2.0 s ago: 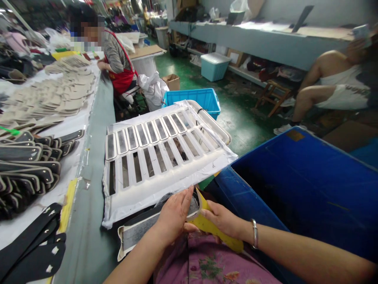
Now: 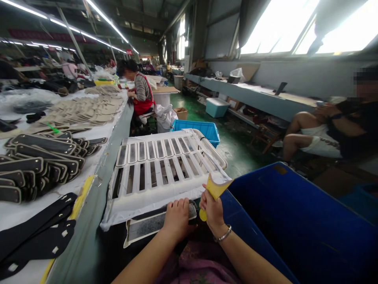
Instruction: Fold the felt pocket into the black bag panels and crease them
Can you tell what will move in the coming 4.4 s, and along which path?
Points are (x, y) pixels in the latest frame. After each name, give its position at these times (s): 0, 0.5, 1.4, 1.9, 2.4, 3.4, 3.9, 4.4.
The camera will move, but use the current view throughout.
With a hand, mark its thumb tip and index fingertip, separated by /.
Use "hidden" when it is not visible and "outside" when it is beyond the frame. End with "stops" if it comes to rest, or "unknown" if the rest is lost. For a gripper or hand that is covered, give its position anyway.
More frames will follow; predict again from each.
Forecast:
yellow forked creasing tool: (213, 192) (194, 187) (210, 184) (213, 193) hidden (137, 208) stops
black bag with grey felt base: (161, 225) (162, 224) (162, 225) (161, 223) (165, 221) (163, 219) (167, 221) (171, 222)
left hand: (196, 224)/(188, 199) (195, 221)/(190, 198) (197, 226)/(188, 198) (197, 224)/(189, 198) (198, 231)/(188, 199) (106, 229)/(132, 215) (112, 230)/(132, 223) (120, 236)/(122, 237)
right hand: (205, 188)/(203, 184) (192, 186)/(190, 183) (202, 181)/(200, 178) (205, 189)/(202, 187) unknown

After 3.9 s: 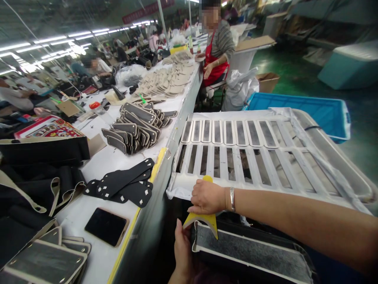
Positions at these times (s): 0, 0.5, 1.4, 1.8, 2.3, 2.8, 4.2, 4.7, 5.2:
yellow forked creasing tool: (204, 213) (208, 215) (227, 235) (257, 253) outside outside outside (198, 280) (201, 283)
black bag with grey felt base: (248, 254) (251, 256) (250, 252) (244, 258) (247, 263) (242, 259) (249, 253) (249, 252) (253, 253)
left hand: (180, 218)/(198, 220) (186, 229)/(186, 226) (198, 215)/(207, 212) (200, 231)/(199, 234) (196, 230)/(202, 216) (181, 225)/(197, 218) (190, 220)/(200, 216) (185, 220)/(198, 213) (194, 220)/(202, 216)
right hand: (189, 211)/(199, 205) (191, 214)/(201, 207) (212, 216)/(222, 221) (243, 235)/(254, 243) outside outside/(204, 280) (199, 273)/(195, 281) (197, 272)/outside (200, 271)/outside

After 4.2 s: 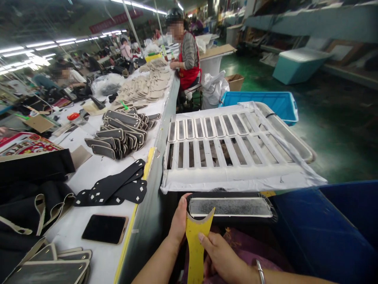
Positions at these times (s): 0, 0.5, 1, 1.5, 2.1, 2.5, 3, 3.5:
yellow forked creasing tool: (197, 245) (197, 243) (200, 243) (202, 245) (220, 257) (231, 242) (208, 203) (180, 201)
black bag with grey felt base: (232, 210) (231, 209) (234, 209) (232, 213) (233, 218) (227, 219) (229, 217) (218, 215)
left hand: (184, 198)/(192, 195) (180, 199)/(190, 193) (187, 197)/(194, 194) (195, 201)/(191, 193) (184, 196)/(191, 192) (184, 219)/(184, 203) (186, 217)/(186, 203) (182, 211)/(183, 200)
right hand: (196, 234)/(195, 245) (195, 236)/(197, 249) (197, 234)/(197, 247) (202, 232)/(201, 244) (218, 237)/(218, 247) (234, 231)/(227, 215) (196, 204)/(199, 200) (170, 203)/(165, 202)

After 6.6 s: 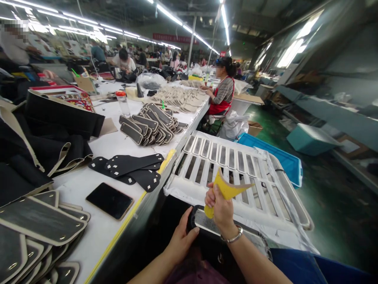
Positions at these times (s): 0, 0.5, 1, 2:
yellow forked creasing tool: (223, 192) (197, 197) (209, 202) (216, 216)
black bag with grey felt base: (230, 235) (230, 235) (233, 240) (236, 245)
right hand: (214, 186)/(209, 189) (189, 193)/(186, 195) (199, 195)/(195, 196) (207, 207)/(202, 208)

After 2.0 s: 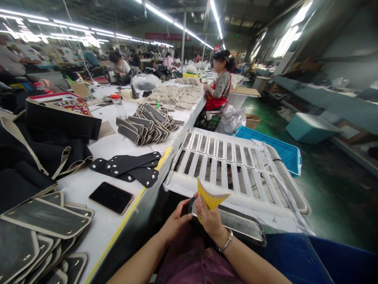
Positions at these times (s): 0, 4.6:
yellow forked creasing tool: (210, 200) (257, 212)
black base panel with studs and grey underside: (46, 217) (226, 217)
right hand: (200, 192)/(197, 194) (267, 226)/(272, 239)

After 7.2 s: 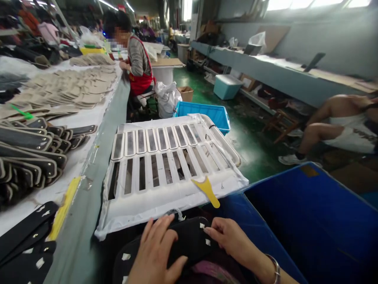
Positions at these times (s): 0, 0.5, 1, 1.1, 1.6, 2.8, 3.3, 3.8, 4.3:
black bag with grey felt base: (174, 256) (168, 256) (170, 255) (169, 257) (167, 251) (164, 258) (163, 255) (164, 251) (171, 261)
black base panel with studs and grey underside: (165, 248) (168, 255) (170, 254) (170, 256) (168, 248) (162, 255) (160, 250) (160, 248) (169, 248)
left hand: (171, 254)/(171, 242) (201, 253)/(203, 241) (203, 252)/(205, 243) (203, 252)/(206, 240) (206, 251)/(206, 229) (108, 279)/outside (116, 276)/outside (113, 269)/(100, 282) (177, 258)/(164, 228)
right hand: (206, 228)/(214, 238) (208, 229)/(216, 238) (209, 229)/(217, 239) (209, 229)/(218, 239) (207, 227)/(219, 235) (136, 282)/(123, 248) outside/(122, 250) outside/(124, 244) (171, 226)/(179, 228)

